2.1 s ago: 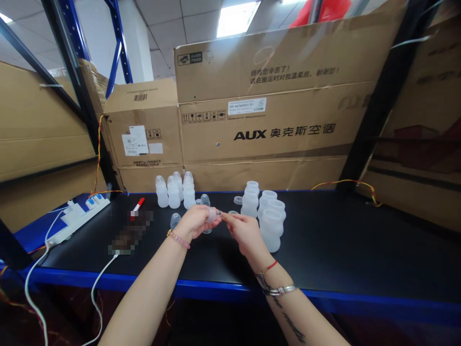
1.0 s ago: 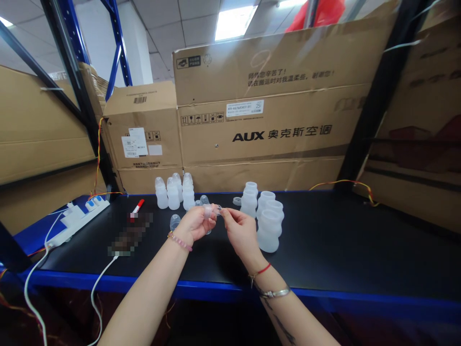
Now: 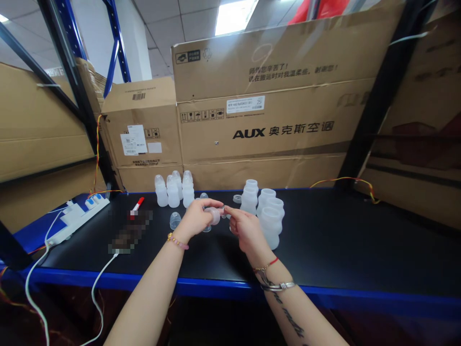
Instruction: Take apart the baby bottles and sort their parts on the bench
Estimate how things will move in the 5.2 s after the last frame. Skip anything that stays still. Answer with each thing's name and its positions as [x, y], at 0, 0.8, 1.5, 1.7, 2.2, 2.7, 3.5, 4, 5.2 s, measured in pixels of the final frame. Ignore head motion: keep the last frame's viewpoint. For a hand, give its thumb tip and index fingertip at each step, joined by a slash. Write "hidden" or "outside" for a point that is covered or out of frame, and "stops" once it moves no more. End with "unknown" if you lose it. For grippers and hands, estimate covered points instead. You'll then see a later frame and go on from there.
translucent screw ring: [214, 216] [211, 216] [228, 238] stops
clear silicone nipple: [219, 212] [206, 226] stops
left hand: [223, 213]/[225, 207] [209, 214]/[215, 209] [225, 236]/[229, 232] [229, 228]/[230, 226] [127, 204]/[119, 201] [141, 219]/[127, 214] [125, 231]/[123, 215] stops

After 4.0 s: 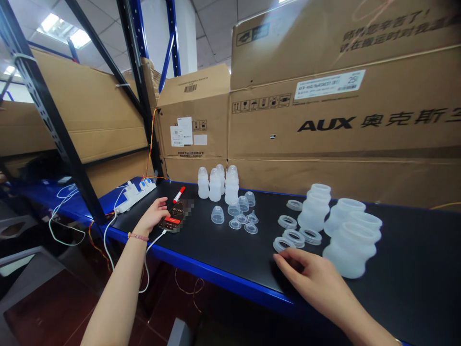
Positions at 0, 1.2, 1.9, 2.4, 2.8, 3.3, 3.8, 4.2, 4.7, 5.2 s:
left hand: [170, 214]/[169, 199] [171, 213]/[170, 200] [180, 212]/[183, 200] [195, 216]/[191, 202] [192, 213]/[184, 194] [169, 194]/[174, 192] [168, 195]/[175, 194] [169, 196]/[173, 196] [179, 208]/[168, 201] unknown

